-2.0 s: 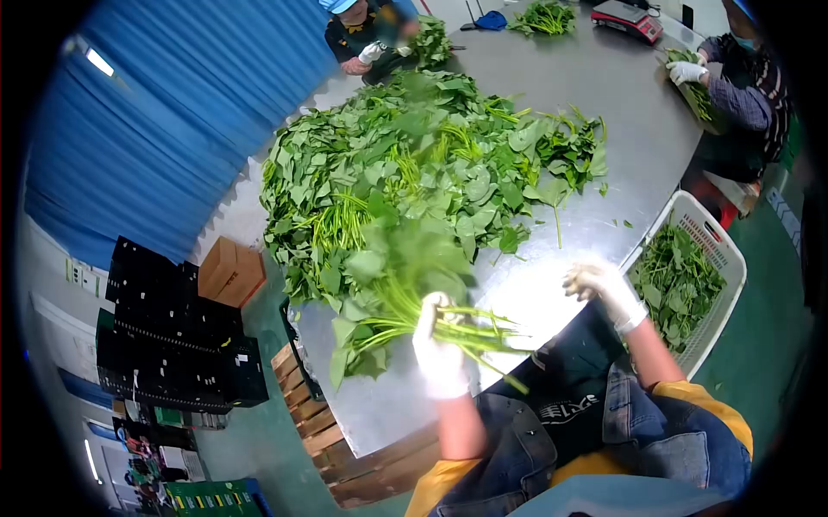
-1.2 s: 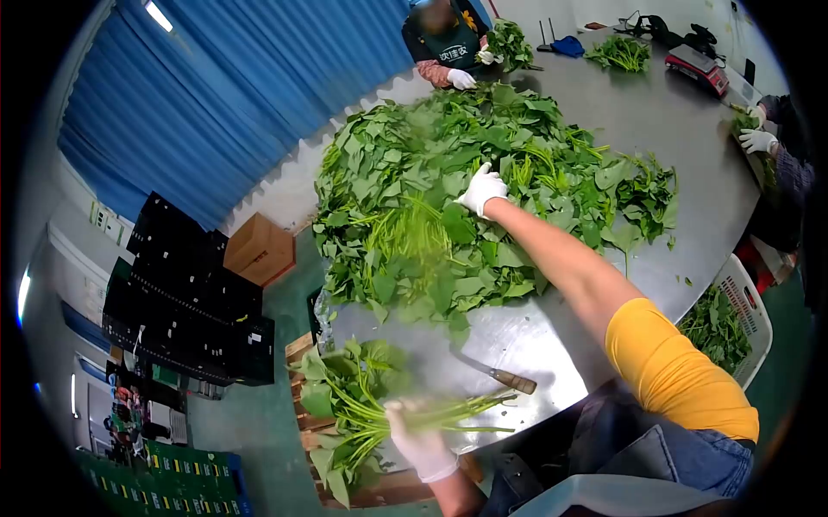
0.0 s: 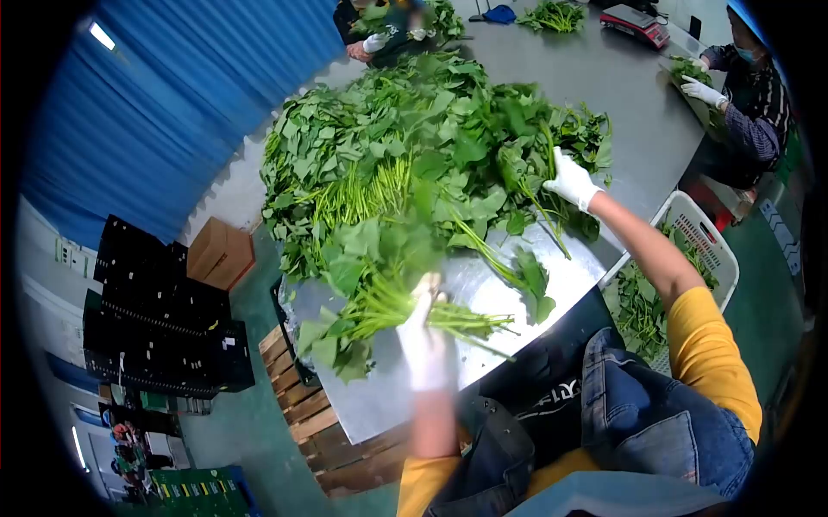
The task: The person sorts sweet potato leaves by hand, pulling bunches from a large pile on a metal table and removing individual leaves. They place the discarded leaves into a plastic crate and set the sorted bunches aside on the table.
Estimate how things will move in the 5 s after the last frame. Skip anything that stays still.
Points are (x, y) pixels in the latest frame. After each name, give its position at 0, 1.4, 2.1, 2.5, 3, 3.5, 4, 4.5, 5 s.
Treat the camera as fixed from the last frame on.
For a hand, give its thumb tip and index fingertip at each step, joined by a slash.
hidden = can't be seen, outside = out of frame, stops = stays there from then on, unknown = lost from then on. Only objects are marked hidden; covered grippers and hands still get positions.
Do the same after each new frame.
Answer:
bunch of sweet potato stems with leaves: (391, 305) (420, 285) (472, 255) (475, 247) (446, 236) (446, 230) (484, 224) (494, 219) (537, 219)
loose bundle of leafy stems: (528, 158) (542, 184) (555, 162) stops
plucked green leaves: hidden hidden hidden hidden hidden hidden (567, 180) (602, 228) (631, 214)
left hand: (422, 297)/(424, 280) (461, 284)/(473, 282) (525, 260)/(521, 251) (524, 253)/(522, 250) (497, 232)/(495, 235) (503, 224)/(499, 221) (526, 234)/(513, 221) (526, 227)/(526, 222) (588, 244)/(575, 231)
right hand: (545, 186)/(558, 146) (565, 248)/(553, 255) (545, 270)/(534, 269) (560, 232)/(545, 235) (648, 230)/(616, 224) (465, 280)/(455, 286) (599, 208)/(587, 218) (631, 201)/(620, 221) (609, 279)/(597, 281)

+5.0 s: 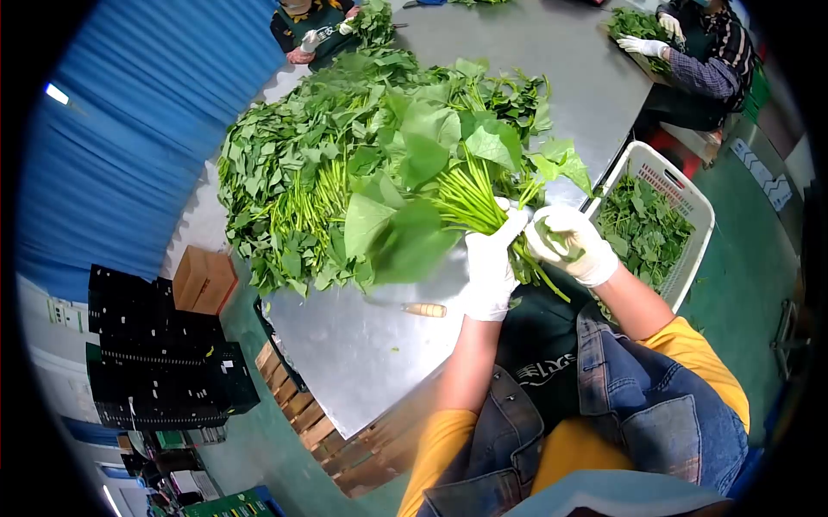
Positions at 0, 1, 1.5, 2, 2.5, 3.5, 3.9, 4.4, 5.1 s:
bunch of sweet potato stems with leaves: (459, 196) (398, 237) (447, 225) (349, 303) (359, 300) (407, 205) (439, 200) (399, 222) (409, 239)
leafy sweet potato sprig: hidden hidden hidden hidden (488, 121) (459, 160) (484, 163) hidden hidden
left hand: (517, 213)/(502, 202) (449, 231)/(459, 226) (524, 257)/(519, 255) (358, 281)/(358, 254) (397, 279)/(396, 266) (465, 203)/(463, 186) (496, 205)/(497, 193) (449, 212)/(448, 207) (446, 231)/(446, 223)
right hand: (541, 246)/(531, 249) (639, 177)/(646, 174) (488, 217)/(477, 202) (511, 168)/(507, 164) (518, 154)/(521, 151) (512, 208)/(496, 224) (531, 217)/(517, 217) (664, 184)/(639, 174) (617, 169)/(595, 161)

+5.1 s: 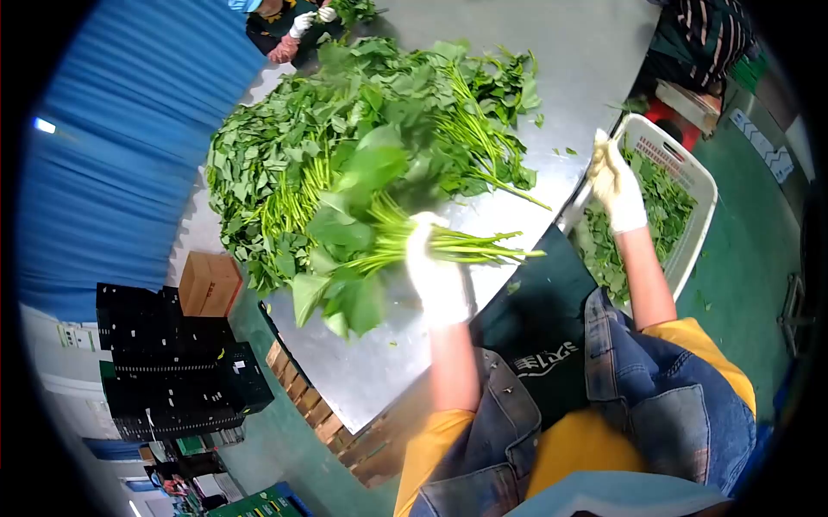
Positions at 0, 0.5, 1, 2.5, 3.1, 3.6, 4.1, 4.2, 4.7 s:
bunch of sweet potato stems with leaves: (391, 237) (364, 266) (382, 253) (392, 244) (382, 256) (376, 263) (379, 241) (382, 236) (426, 216)
leafy sweet potato sprig: hidden hidden hidden hidden (454, 111) (432, 124) (410, 190) (411, 192) (450, 181)
left hand: (427, 226)/(427, 217) (401, 245)/(394, 236) (419, 238)/(415, 232) (442, 228)/(434, 221) (426, 240)/(423, 233) (419, 246)/(416, 238) (434, 218)/(422, 211) (435, 217)/(424, 211) (485, 215)/(474, 206)
right hand: (610, 148)/(586, 140) (545, 201)/(546, 196) (516, 157)/(515, 153) (515, 139)/(507, 145) (481, 145)/(494, 141) (479, 173)/(467, 167) (490, 228)/(484, 215) (497, 228)/(492, 216) (507, 223)/(497, 217)

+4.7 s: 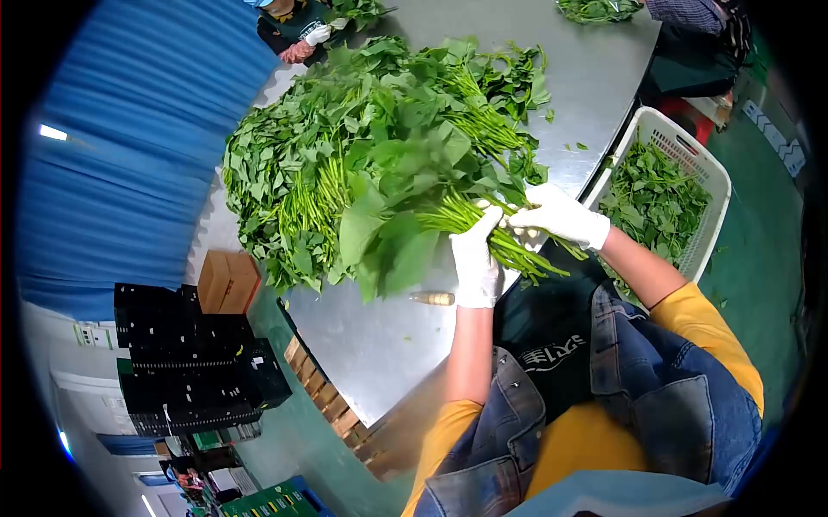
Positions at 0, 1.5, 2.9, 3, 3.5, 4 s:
bunch of sweet potato stems with leaves: (437, 213) (381, 265) (408, 211) (417, 208) (380, 227) (411, 212)
leafy sweet potato sprig: hidden (416, 81) (422, 163) hidden hidden hidden
left hand: (495, 212)/(485, 203) (424, 243)/(418, 239) (464, 204)/(451, 199) (472, 201)/(463, 195) (425, 204)/(425, 201) (465, 201)/(454, 195)
right hand: (516, 220)/(506, 214) (497, 88)/(496, 102) (498, 233)/(485, 203) (489, 239)/(474, 201) (636, 147)/(618, 138) (514, 219)/(505, 205)

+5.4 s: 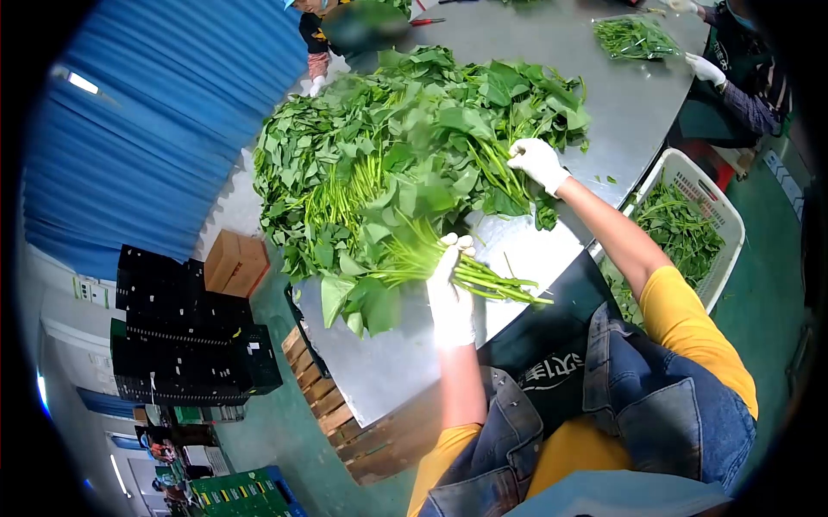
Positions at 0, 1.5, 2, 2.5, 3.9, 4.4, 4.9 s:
bunch of sweet potato stems with leaves: (408, 258) (444, 228) (399, 242) (442, 232) (398, 233) (428, 227) (420, 232)
left hand: (457, 249)/(453, 238) (506, 234)/(503, 223) (458, 228)/(447, 221) (511, 237)/(499, 221) (456, 222)/(442, 213) (488, 216)/(472, 206) (473, 236)/(458, 220)
right hand: (511, 163)/(512, 158) (501, 221)/(491, 209) (630, 236)/(633, 212) (503, 219)/(502, 207) (482, 216)/(484, 207) (526, 218)/(527, 217) (526, 242)/(524, 253)

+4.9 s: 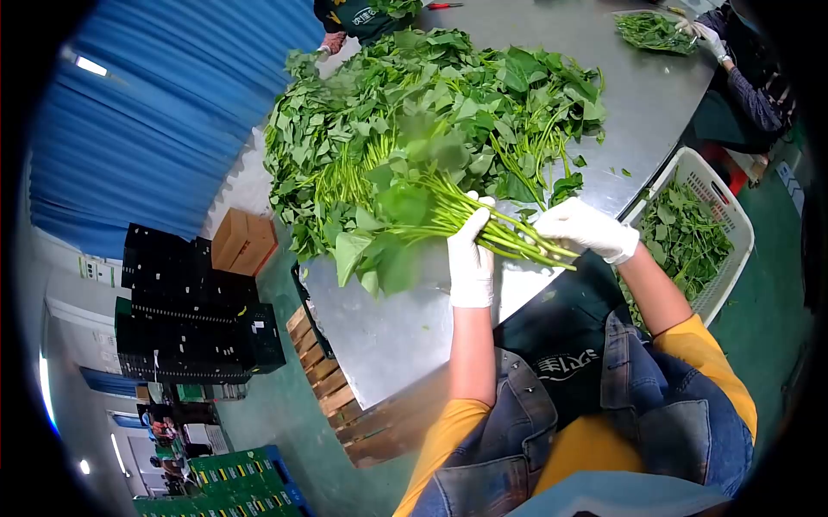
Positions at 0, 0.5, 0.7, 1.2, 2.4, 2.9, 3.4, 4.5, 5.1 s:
bunch of sweet potato stems with leaves: (433, 213) (399, 237) (402, 241) (377, 261) (398, 252) (403, 245) (386, 265) (442, 214) (451, 197)
leafy sweet potato sprig: hidden hidden hidden hidden (506, 99) (694, 103) hidden hidden hidden
leafy sweet potato sprig: hidden hidden hidden hidden hidden (487, 131) (465, 105) (482, 174) (500, 165)
single green leaf with stalk: hidden (630, 102) (644, 120) stops
left hand: (487, 220)/(472, 203) (432, 224)/(428, 215) (433, 227)/(423, 217) (421, 240)/(413, 232) (444, 237)/(436, 230) (455, 230)/(442, 226) (436, 247)/(424, 240) (500, 205)/(489, 200) (512, 198)/(498, 186)
right hand: (542, 229)/(539, 240) (674, 152)/(655, 134) (589, 158)/(578, 147) (531, 169)/(532, 172) (538, 156)/(539, 153) (643, 155)/(611, 121) (500, 150)/(502, 152) (531, 214)/(529, 201) (582, 208)/(568, 190)

